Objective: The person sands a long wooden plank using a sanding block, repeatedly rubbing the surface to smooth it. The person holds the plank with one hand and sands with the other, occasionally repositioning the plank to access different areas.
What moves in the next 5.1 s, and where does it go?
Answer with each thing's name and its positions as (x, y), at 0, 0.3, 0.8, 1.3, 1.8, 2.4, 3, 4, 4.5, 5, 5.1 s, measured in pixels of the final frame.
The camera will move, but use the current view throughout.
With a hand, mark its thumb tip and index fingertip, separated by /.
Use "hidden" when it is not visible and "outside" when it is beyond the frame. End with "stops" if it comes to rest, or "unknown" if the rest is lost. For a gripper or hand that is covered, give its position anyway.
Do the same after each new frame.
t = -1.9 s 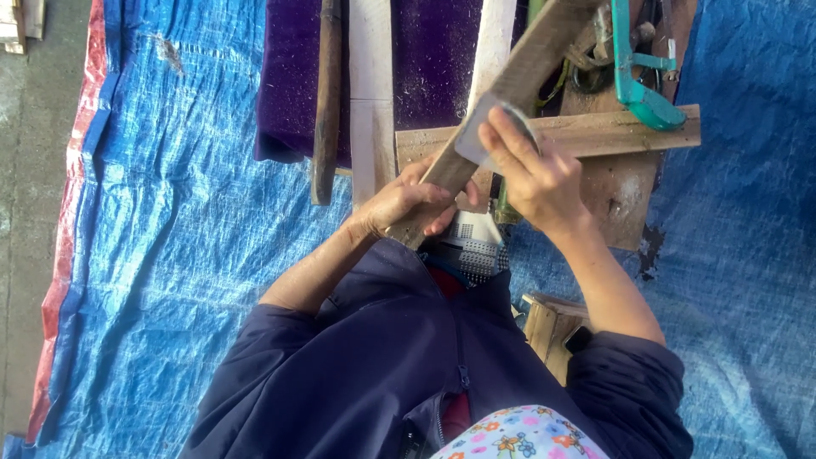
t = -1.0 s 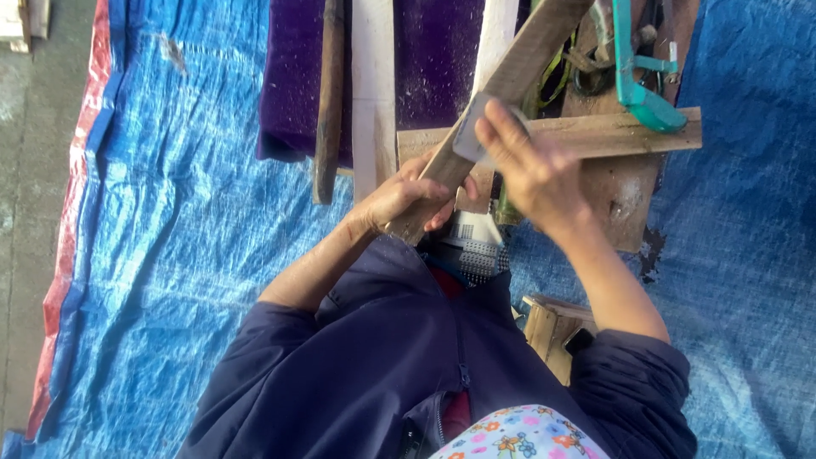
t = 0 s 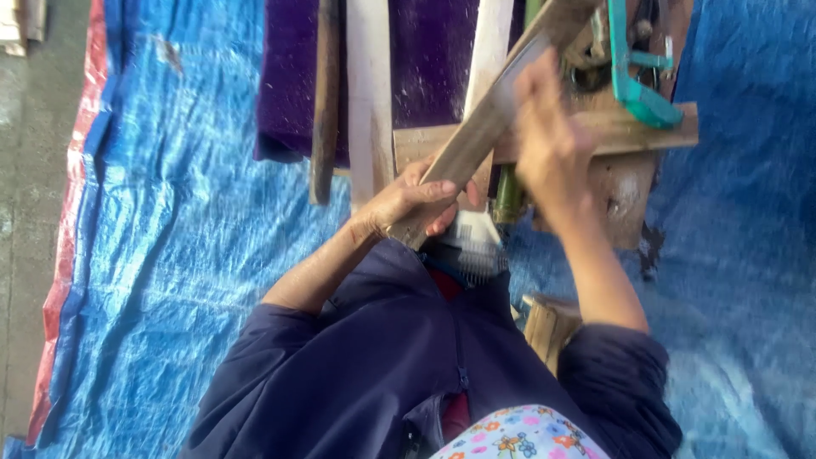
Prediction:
long brown wooden plank: (496, 108) (495, 110) (489, 108) (486, 112) (491, 108) (494, 111) (501, 115) (401, 69) (405, 63) (394, 65) (403, 72)
red sandpaper with pale backing: (527, 79) (527, 80) (543, 80) (513, 111) (477, 140) (621, 57) (536, 85) (577, 77) (550, 98) (594, 102) (597, 105)
left hand: (454, 185)/(473, 151) (449, 189)/(470, 163) (442, 179)/(467, 185) (445, 174)/(469, 165) (452, 192)/(464, 175) (453, 189)/(466, 131) (450, 207)/(469, 148) (401, 159)/(383, 94) (401, 126)/(372, 92) (369, 102)/(398, 86) (371, 108)/(399, 87)
right hand: (523, 113)/(493, 88) (520, 115)/(502, 94) (533, 107)/(524, 83) (521, 132)/(506, 103) (509, 134)/(477, 121) (609, 87)/(624, 54) (531, 114)/(513, 86) (586, 98)/(586, 70) (551, 120)/(545, 103) (590, 125)/(594, 117) (588, 130)/(591, 119)

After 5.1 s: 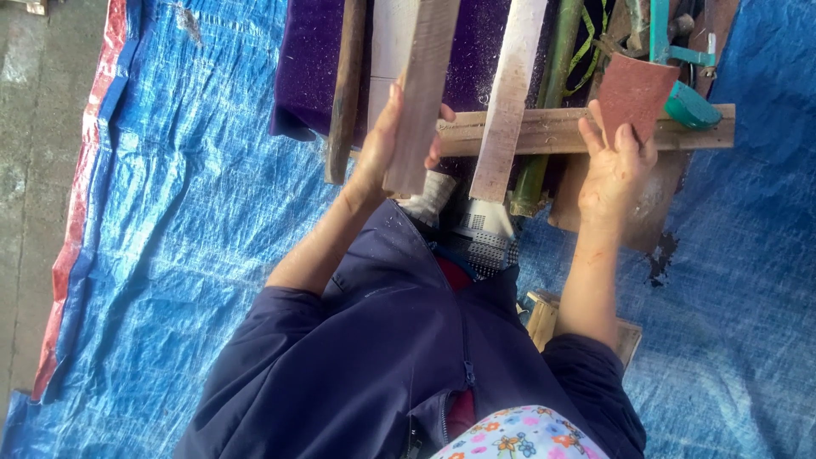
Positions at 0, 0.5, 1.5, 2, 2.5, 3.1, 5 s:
long brown wooden plank: (431, 48) (551, 116) (557, 108) stops
red sandpaper with pale backing: (634, 97) (574, 124) (615, 61) (572, 76) (575, 80) (597, 64) hidden
left hand: (395, 85)/(424, 64) (483, 135)/(508, 151) (490, 133)/(519, 164) (491, 133)/(515, 167) (488, 136)/(515, 161) (490, 135)/(516, 152) (483, 139)/(509, 161)
right hand: (621, 123)/(625, 112) (566, 152)/(564, 123) (616, 94)/(593, 65) (605, 97)/(577, 65) (596, 99)/(574, 74) (603, 94)/(585, 64) unknown

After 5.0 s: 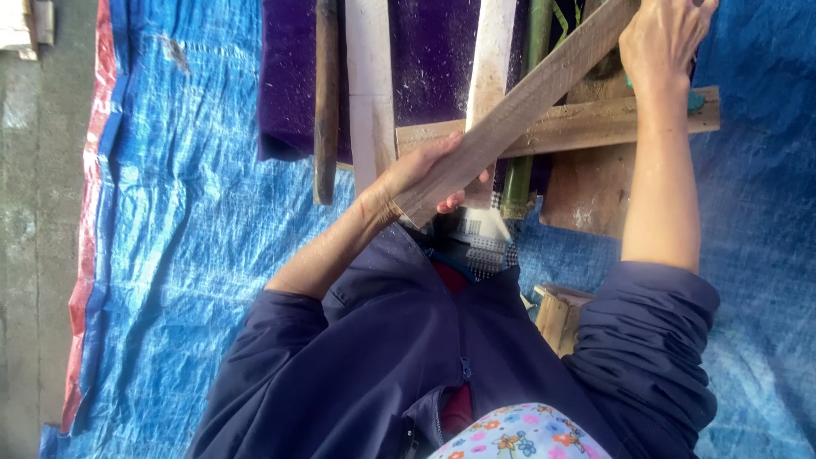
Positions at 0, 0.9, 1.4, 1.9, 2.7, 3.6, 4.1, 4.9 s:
long brown wooden plank: (530, 99) (523, 101) (522, 98) (526, 104) (522, 90) (520, 96) (518, 84) (510, 90)
red sandpaper with pale backing: hidden (591, 34) (567, 41) (586, 26) (498, 106) (515, 105) (519, 99) (532, 77)
left hand: (461, 136)/(491, 155) (463, 133)/(488, 163) (462, 133)/(488, 156) (463, 136)/(486, 157) (463, 123)/(490, 155) (460, 120)/(484, 121) (457, 118)/(482, 109) (456, 124)/(474, 105)

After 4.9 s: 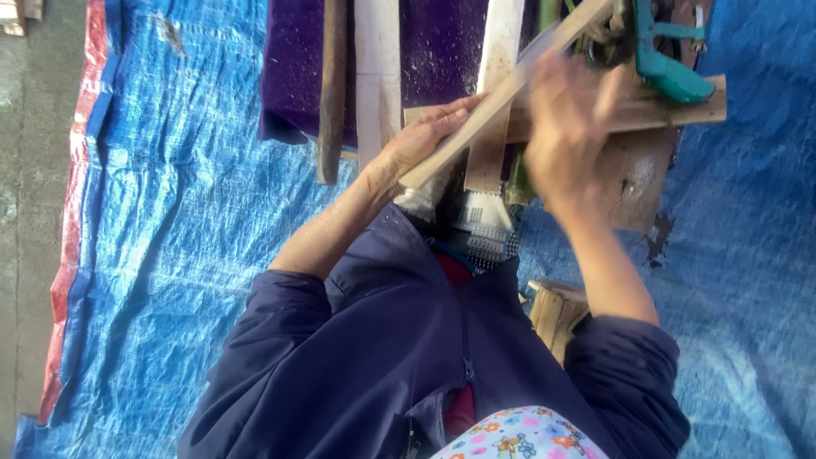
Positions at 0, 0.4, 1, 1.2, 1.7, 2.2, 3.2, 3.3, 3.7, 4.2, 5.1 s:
long brown wooden plank: (516, 80) (518, 71) (517, 73) (514, 71) (530, 71) (525, 51) (523, 44) (527, 46) (528, 44) (563, 20) (600, 13)
red sandpaper with pale backing: (542, 66) (489, 104) (534, 69) (555, 38) (542, 53) outside (520, 58) (489, 85) (475, 88) (561, 2) outside
left hand: (462, 113)/(480, 95) (460, 111)/(479, 94) (462, 109)/(480, 90) (462, 109)/(480, 90) (467, 108)/(485, 113) (467, 72)/(496, 97) (443, 59)/(486, 77) (445, 63)/(480, 82) (443, 66)/(478, 86) (461, 109)/(488, 76) (450, 163)/(486, 106)
right hand: (537, 92)/(536, 62) (501, 127)/(508, 85) (541, 94)/(533, 65) (549, 71)/(546, 46) (551, 72)/(533, 48) (569, 33)/(553, 2) (518, 97)/(495, 70) (511, 107)/(479, 83) (492, 111)/(459, 94) (579, 15)/outside outside

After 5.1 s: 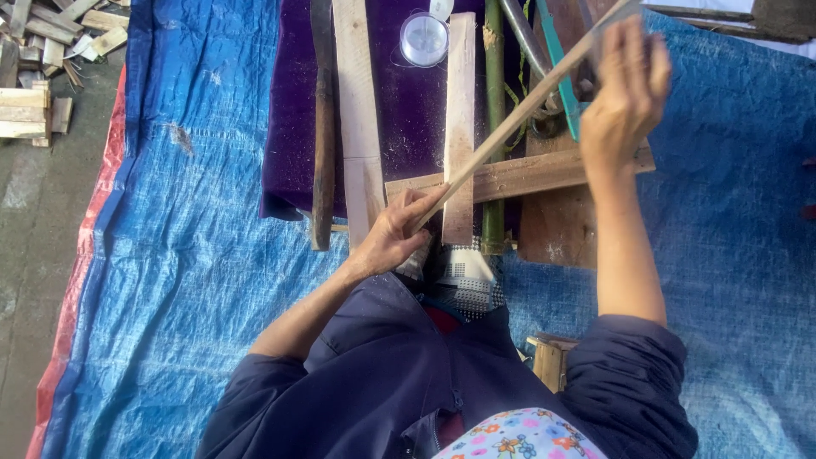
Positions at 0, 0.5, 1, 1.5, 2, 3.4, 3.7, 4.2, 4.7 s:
long brown wooden plank: (520, 115) (528, 115) (555, 131) (552, 136) (535, 129) (513, 145) (510, 149) (516, 146) (499, 146)
red sandpaper with pale backing: (618, 36) (679, 19) (702, 38) (738, 50) (710, 70) (592, 83) (588, 96) (578, 105) (532, 131)
left hand: (422, 235)/(445, 187) (421, 241)/(444, 194) (425, 251)/(450, 207) (439, 259)/(467, 216) (430, 250)/(457, 203) (419, 245)/(444, 196) (419, 247)/(444, 194) (439, 247)/(445, 189) (439, 253)/(442, 188)
right hand: (615, 64)/(608, 33) (662, 61)/(676, 19) (686, 56)/(704, 11) (725, 67)/(781, 41) (705, 77)/(726, 52) (617, 84)/(622, 59) (603, 94)/(602, 68) (569, 120)/(565, 97) (530, 144)/(523, 130)

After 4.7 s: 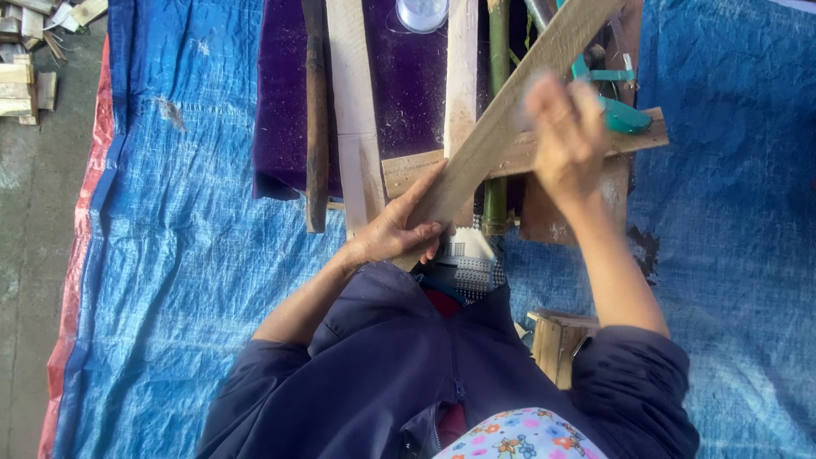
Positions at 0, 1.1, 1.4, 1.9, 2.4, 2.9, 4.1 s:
long brown wooden plank: (505, 117) (507, 127) (510, 126) (508, 128) (505, 124) (498, 123) (483, 96)
red sandpaper with pale backing: (542, 99) (577, 54) (575, 55) (581, 50) (549, 74) (530, 87) (478, 137)
left hand: (440, 233)/(444, 164) (440, 239)/(446, 165) (440, 242)/(446, 166) (441, 241)/(447, 166) (442, 241)/(445, 164) (440, 241)/(442, 163) (452, 200)/(447, 121)
right hand: (539, 114)/(532, 98) (575, 64)/(575, 40) (567, 61)/(571, 35) (580, 65)/(570, 35) (553, 75)/(548, 59) (551, 83)/(538, 62) (485, 134)/(475, 123)

